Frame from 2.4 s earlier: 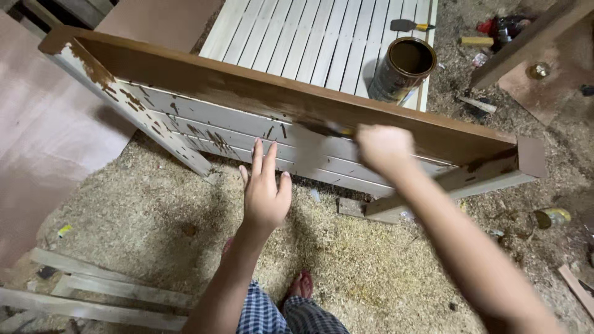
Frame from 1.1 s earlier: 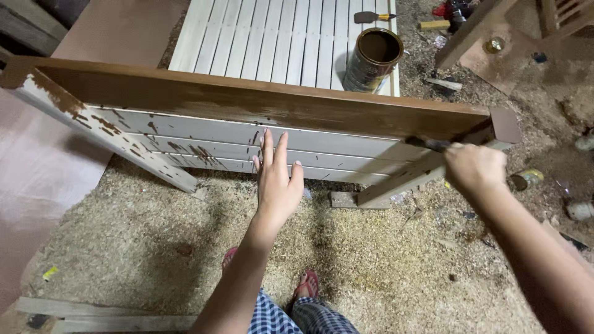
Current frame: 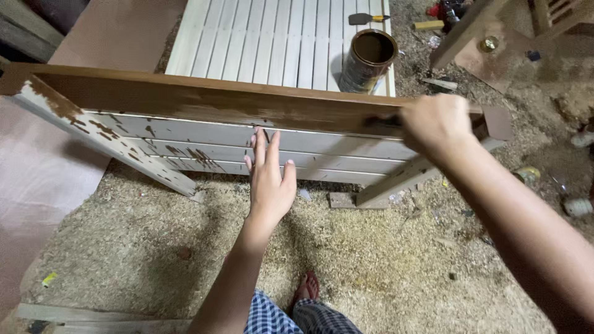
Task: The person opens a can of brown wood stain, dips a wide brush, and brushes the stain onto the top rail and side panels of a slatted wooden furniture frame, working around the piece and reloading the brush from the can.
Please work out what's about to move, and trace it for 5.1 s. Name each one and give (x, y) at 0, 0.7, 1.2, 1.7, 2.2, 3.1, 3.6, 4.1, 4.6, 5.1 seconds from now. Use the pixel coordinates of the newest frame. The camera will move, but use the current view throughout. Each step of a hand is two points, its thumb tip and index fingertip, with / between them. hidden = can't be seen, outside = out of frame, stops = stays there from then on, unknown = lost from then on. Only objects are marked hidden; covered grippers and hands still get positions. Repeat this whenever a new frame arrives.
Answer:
wide paintbrush with yellow handle: (388, 121) (439, 119) (321, 99) (318, 96) (480, 121) (386, 123) (203, 98) (309, 114) (162, 89) (269, 114)
left hand: (289, 162)/(275, 132) (284, 150)/(267, 120) (250, 157)/(233, 130) (253, 153)/(234, 123) (325, 150)/(314, 118) (280, 146)/(263, 117) (204, 156)/(179, 128) (200, 154)/(174, 129) (159, 152)/(127, 128) (138, 160)/(111, 138)
right hand: (425, 114)/(431, 129) (459, 133)/(483, 136) (355, 76)/(361, 80) (355, 79)/(359, 84) (509, 129)/(537, 137) (418, 129)/(422, 137) (233, 100)/(236, 101) (340, 113)/(346, 114) (196, 96)/(199, 96) (295, 121)/(303, 121)

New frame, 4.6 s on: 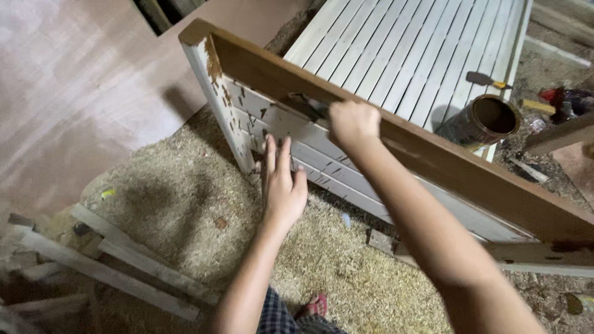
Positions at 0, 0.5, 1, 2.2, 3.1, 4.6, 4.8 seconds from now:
wide paintbrush with yellow handle: (316, 109) (397, 166) (316, 115) (455, 183) (405, 158) (555, 227) (482, 189)
left hand: (300, 168)/(285, 138) (282, 169)/(268, 140) (266, 161)/(253, 131) (329, 167)/(320, 138) (346, 162)/(338, 135) (378, 174)/(372, 144) (362, 166)/(356, 138)
right hand: (342, 125)/(343, 126) (423, 185)/(430, 188) (345, 136)/(345, 139) (475, 207)/(487, 210) (422, 183)/(435, 173) (579, 260)/outside (506, 214)/(524, 208)

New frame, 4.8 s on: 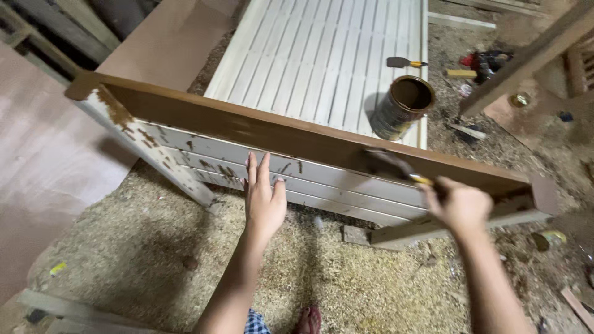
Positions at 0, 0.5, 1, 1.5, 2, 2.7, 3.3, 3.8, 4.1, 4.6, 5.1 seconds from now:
wide paintbrush with yellow handle: (401, 169) (199, 121) (321, 145) (223, 131) (292, 150) (237, 143) (256, 148) (208, 126) (184, 121) (237, 135) (247, 126)
left hand: (278, 179)/(266, 154) (187, 183)/(172, 157) (189, 179)/(170, 156) (168, 172)/(148, 148) (184, 180)/(164, 156) (156, 165)/(139, 141) (142, 148)/(129, 127) (138, 140)/(124, 119) (129, 148)/(113, 127) (144, 136)/(127, 114) (170, 143)/(155, 123)
right hand: (425, 187)/(439, 177) (227, 132)/(231, 134) (337, 163)/(349, 155) (246, 147)/(259, 145) (307, 171)/(321, 170) (254, 156)/(261, 157) (271, 164)/(278, 163) (227, 144)/(239, 146) (201, 141)/(210, 138) (257, 153)/(269, 151) (265, 146)/(273, 140)

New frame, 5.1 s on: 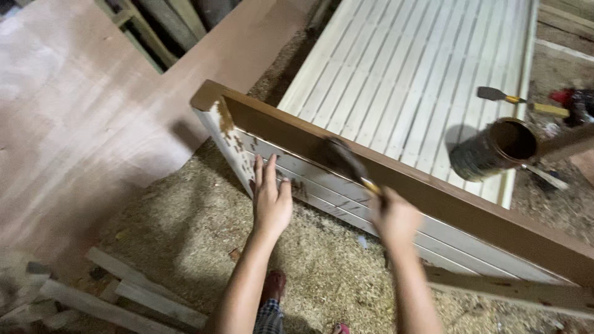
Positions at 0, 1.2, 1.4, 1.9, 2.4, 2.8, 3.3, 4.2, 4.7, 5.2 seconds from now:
wide paintbrush with yellow handle: (355, 168) (290, 139) (246, 117) (401, 199) (560, 281) outside outside (481, 260) (313, 182) (350, 189)
left hand: (284, 178)/(272, 154) (238, 168)/(223, 145) (234, 169)/(221, 143) (325, 193)/(316, 164) (437, 250)/(431, 217) (486, 275)/(483, 240) (500, 307)/(500, 271) (402, 228)/(403, 196) (277, 190)/(271, 157) (322, 207)/(318, 173)
right hand: (372, 194)/(380, 188) (301, 164)/(312, 164) (261, 141)/(273, 143) (418, 223)/(432, 230) (587, 313)/outside outside outside (443, 284)/(455, 274) (297, 219)/(307, 209) (370, 217)/(374, 211)

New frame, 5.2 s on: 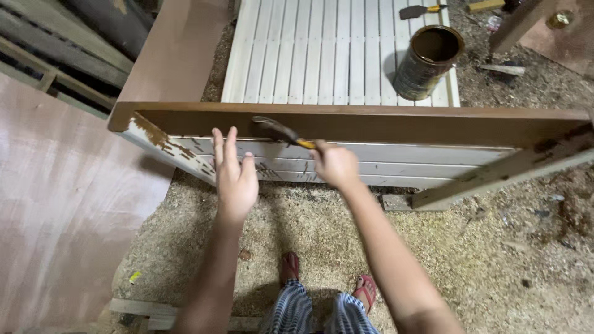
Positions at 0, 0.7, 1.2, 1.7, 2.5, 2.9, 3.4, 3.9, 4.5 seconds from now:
wide paintbrush with yellow handle: (286, 135) (495, 162) (538, 178) (500, 163) (483, 162) (381, 168) (586, 169) (436, 142) (268, 130)
left hand: (247, 153)/(232, 126) (363, 164)/(354, 135) (418, 182)/(413, 151) (385, 177)/(383, 147) (397, 172)/(394, 143) (384, 150)/(379, 119) (422, 156)/(410, 125) (345, 173)/(327, 145) (208, 185)/(183, 168)
right hand: (312, 152)/(316, 146) (520, 188)/(526, 185) (522, 210)/(512, 212) (473, 187)/(466, 186) (456, 191)/(452, 188) (391, 206)/(391, 200) (589, 206)/(585, 196) (394, 173)/(401, 163) (239, 170)/(253, 158)

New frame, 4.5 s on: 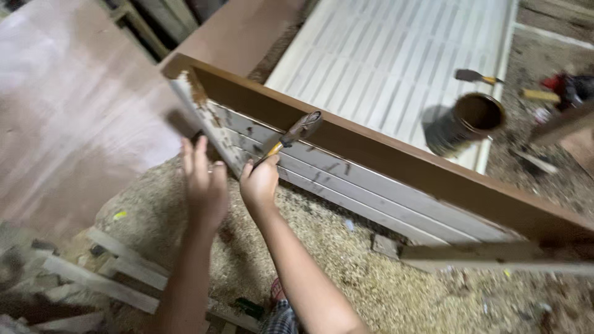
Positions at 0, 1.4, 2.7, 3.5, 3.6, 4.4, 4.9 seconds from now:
wide paintbrush with yellow handle: (291, 136) (251, 109) (579, 258) outside outside outside outside
left hand: (217, 164)/(202, 141) (208, 152)/(191, 129) (491, 242)/(480, 207) outside/(586, 179) outside outside (565, 119)/(539, 102)
right hand: (250, 162)/(267, 156) (272, 130)/(277, 127) outside outside outside outside outside

